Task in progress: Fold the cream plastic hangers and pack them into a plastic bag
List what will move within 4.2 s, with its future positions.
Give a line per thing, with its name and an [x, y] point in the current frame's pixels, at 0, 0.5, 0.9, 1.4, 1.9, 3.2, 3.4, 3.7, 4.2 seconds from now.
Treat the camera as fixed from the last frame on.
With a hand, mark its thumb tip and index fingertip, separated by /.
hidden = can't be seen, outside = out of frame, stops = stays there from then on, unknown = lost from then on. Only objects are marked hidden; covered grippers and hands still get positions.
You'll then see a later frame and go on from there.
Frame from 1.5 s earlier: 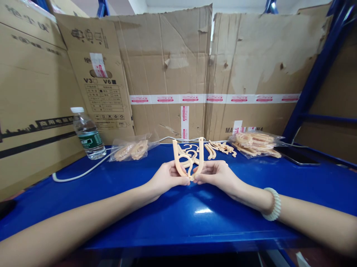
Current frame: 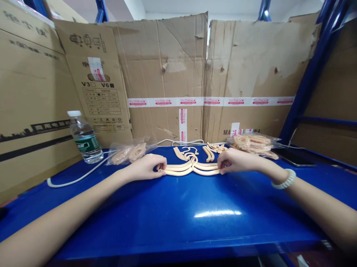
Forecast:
left hand: [164, 172]/[163, 172] [167, 172]/[161, 172] [170, 173]/[171, 168] [173, 172]/[177, 169] stops
right hand: [221, 172]/[221, 173] [220, 171]/[220, 171] [219, 168]/[217, 166] [217, 171]/[216, 169] [216, 170]/[217, 169] [227, 174]/[224, 171] stops

